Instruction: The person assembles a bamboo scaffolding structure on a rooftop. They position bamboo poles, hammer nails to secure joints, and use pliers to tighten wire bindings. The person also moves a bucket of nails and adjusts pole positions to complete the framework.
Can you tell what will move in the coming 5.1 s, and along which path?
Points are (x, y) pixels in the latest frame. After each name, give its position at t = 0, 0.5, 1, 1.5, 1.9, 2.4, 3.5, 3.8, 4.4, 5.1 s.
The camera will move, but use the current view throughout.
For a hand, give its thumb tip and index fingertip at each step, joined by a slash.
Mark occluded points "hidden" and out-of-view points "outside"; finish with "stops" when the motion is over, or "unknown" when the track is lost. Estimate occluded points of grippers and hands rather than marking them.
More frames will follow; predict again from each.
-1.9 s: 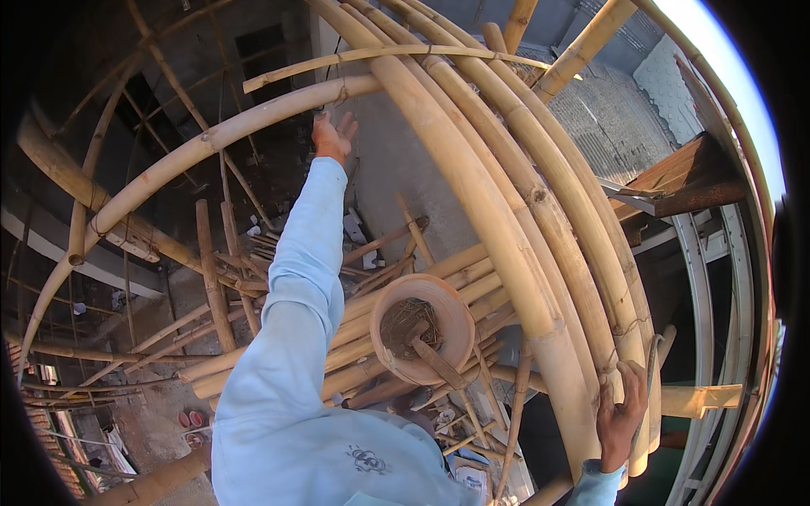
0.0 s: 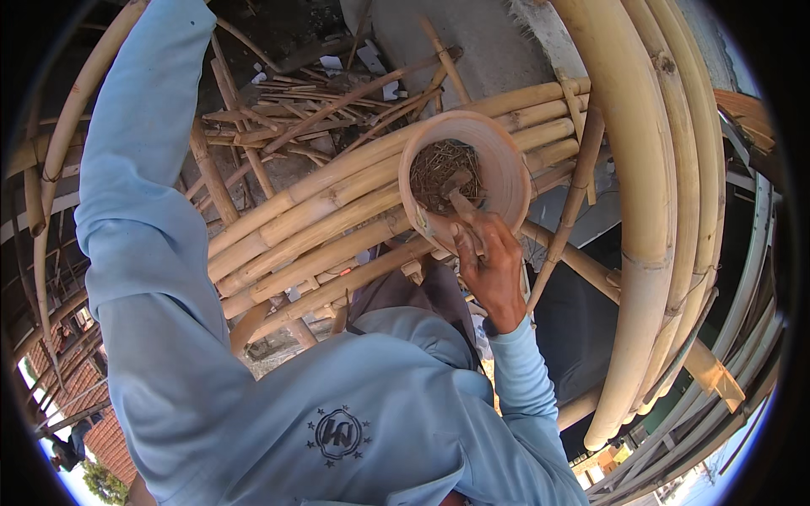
right hand: (460, 234)/(469, 213) (495, 188)/(507, 172) (476, 216)/(477, 206) (306, 185)/(308, 167) (318, 252)/(315, 235) (316, 285)/(313, 267) (334, 218)/(328, 203) (335, 205)/(333, 189) (352, 150)/(351, 136) (339, 156)/(341, 142)

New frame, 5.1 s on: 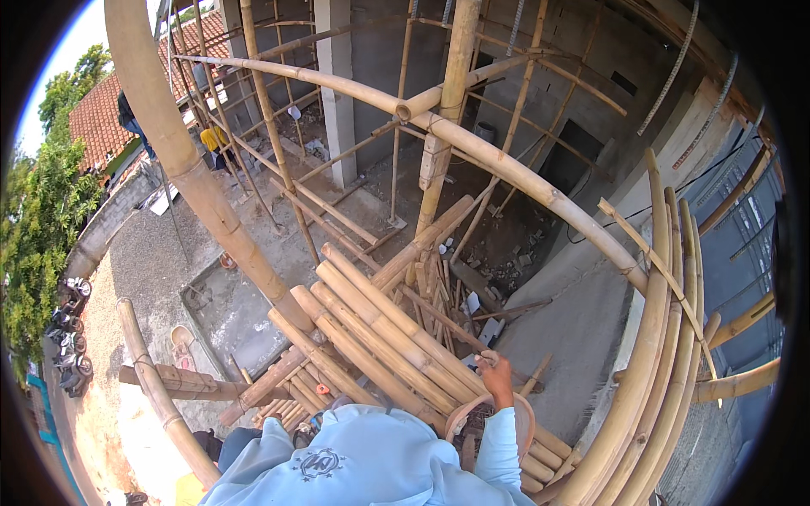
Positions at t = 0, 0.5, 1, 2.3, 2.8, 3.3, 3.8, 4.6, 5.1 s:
black pliers with orange bands: hidden hidden hidden (247, 412) (254, 399) (263, 384) (404, 302) (585, 330) (589, 333)
left hand: (174, 366)/(166, 368) (262, 403)/(253, 406) (280, 421)/(271, 426) (279, 402)/(268, 405) (305, 364)/(291, 362) (286, 360)/(271, 356) (404, 284)/(410, 293) (580, 283)/(576, 281) (613, 276)/(611, 274)
right hand: (478, 358)/(482, 355) (478, 359)/(483, 357) (480, 362)/(484, 358) (457, 359)/(464, 353) (440, 362)/(449, 360) (429, 369)/(437, 363) (406, 339)/(396, 333) (572, 338)/(569, 339) (577, 341)/(582, 336)

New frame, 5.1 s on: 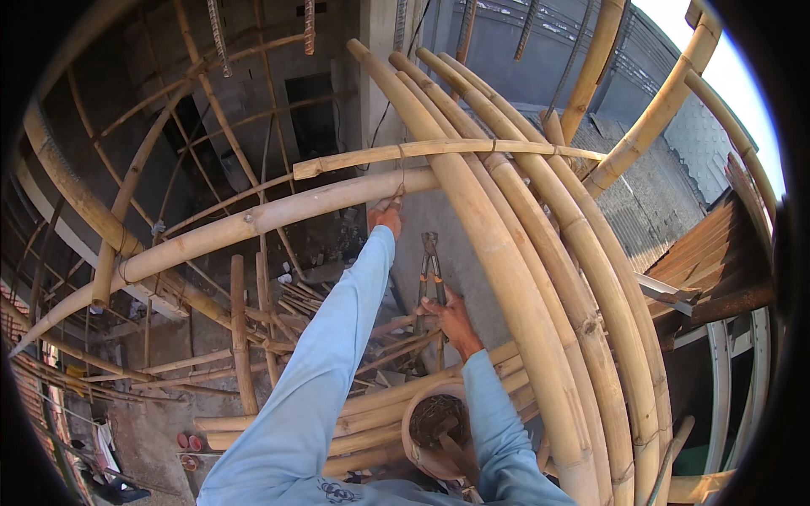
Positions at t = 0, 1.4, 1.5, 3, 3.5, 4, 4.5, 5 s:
black pliers with orange bands: (430, 277) (402, 239) (401, 240) (403, 247) (406, 244) (402, 239) (400, 239) (400, 246)
left hand: (402, 199)/(401, 195) (395, 211)/(392, 212) (395, 211)/(391, 211) (419, 222)/(410, 231) (419, 214)/(414, 221) (408, 217)/(396, 215) (408, 217)/(394, 217) (416, 227)/(411, 232)
right hand: (426, 299)/(428, 284) (391, 256)/(406, 239) (390, 255)/(407, 238) (385, 275)/(403, 273) (393, 271)/(411, 258) (392, 267)/(414, 244) (397, 262)/(408, 241) (388, 278)/(398, 269)

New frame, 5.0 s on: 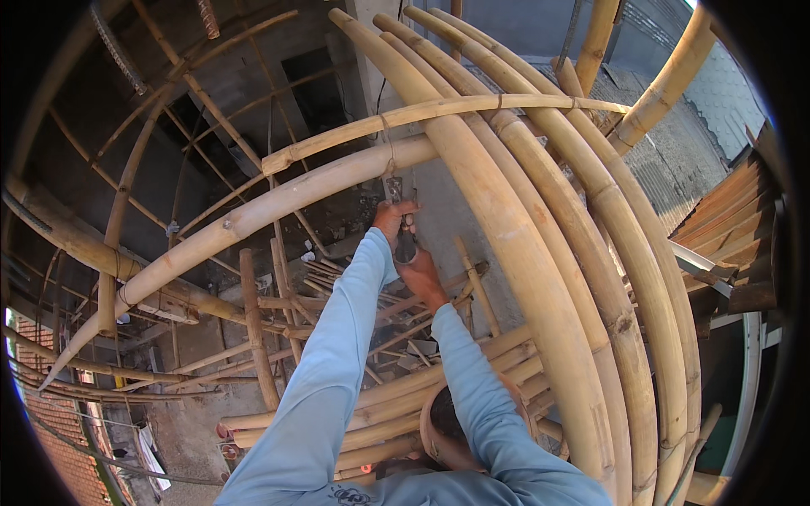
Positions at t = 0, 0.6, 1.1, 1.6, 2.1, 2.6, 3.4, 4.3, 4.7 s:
black pliers with orange bands: (404, 224) (417, 221) (409, 221) (403, 221) (405, 221) (421, 213) (430, 222) (414, 268) (421, 298)
piece of binding wire: (390, 162) (393, 155) (373, 134) (371, 133) (372, 134) (377, 134) (412, 129) (392, 138) (325, 169)
left hand: (419, 202)/(415, 207) (398, 163)/(377, 152) (382, 134)/(390, 155) (379, 134)/(386, 156) (379, 136)/(385, 158) (384, 136)/(389, 158) (397, 138)/(397, 148) (391, 140)/(392, 150) (332, 192)/(344, 209)
right hand: (395, 260)/(406, 249) (414, 257)/(437, 224) (408, 250)/(419, 215) (404, 253)/(419, 242) (414, 249)/(422, 238) (432, 249)/(440, 229) (429, 253)/(435, 237) (403, 301)/(403, 304) (404, 333)/(404, 334)

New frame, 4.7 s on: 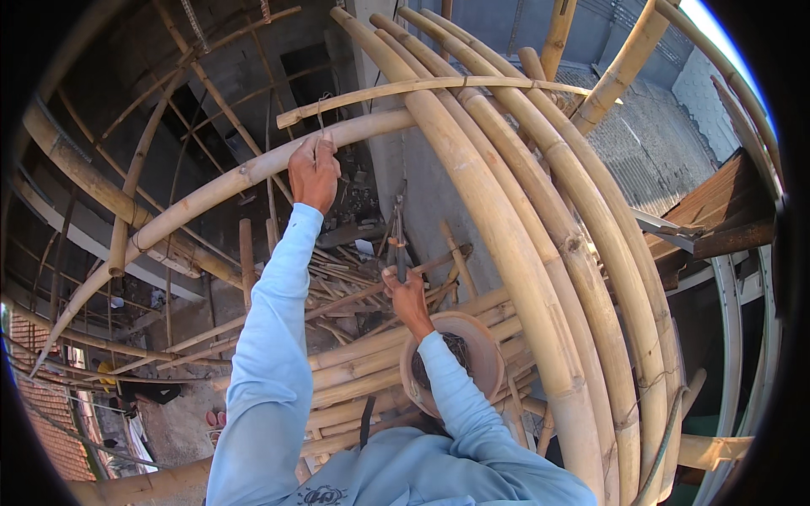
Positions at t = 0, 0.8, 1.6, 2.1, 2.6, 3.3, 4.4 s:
black pliers with orange bands: (397, 240) (424, 289) (483, 222) (514, 244) (474, 229) (469, 242) (430, 293)
piece of binding wire: (321, 132) (265, 194) (307, 334) (326, 379) (321, 375) (321, 375) hidden
left hand: (328, 138)/(335, 155) (285, 245)/(293, 234) (394, 361)/(399, 346) (342, 415)/(335, 406) (339, 415)/(334, 411) (313, 355)/(309, 359) (320, 359)/(315, 356)
right hand: (382, 271)/(383, 274) (408, 333)/(410, 325) (477, 244)/(479, 246) (510, 263)/(512, 263) (475, 249)/(476, 251) (470, 262)/(471, 263) (431, 321)/(437, 317)

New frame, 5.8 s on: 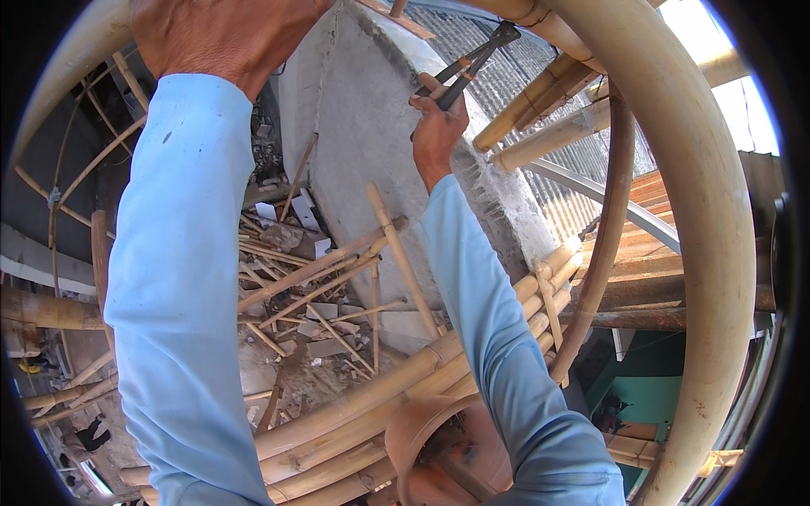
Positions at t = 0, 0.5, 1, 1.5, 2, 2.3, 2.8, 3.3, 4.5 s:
black pliers with orange bands: (464, 67) (470, 67) (484, 81) (481, 68) (483, 66) (475, 68) (472, 66) (475, 60) (495, 101)
right hand: (417, 100)/(425, 96) (420, 93)/(455, 76) (444, 123)/(491, 98) (469, 100)/(453, 105) (453, 101)/(443, 93) (452, 107)/(439, 100) (462, 101)/(431, 88) (469, 96)/(437, 83) (477, 131)/(443, 117)

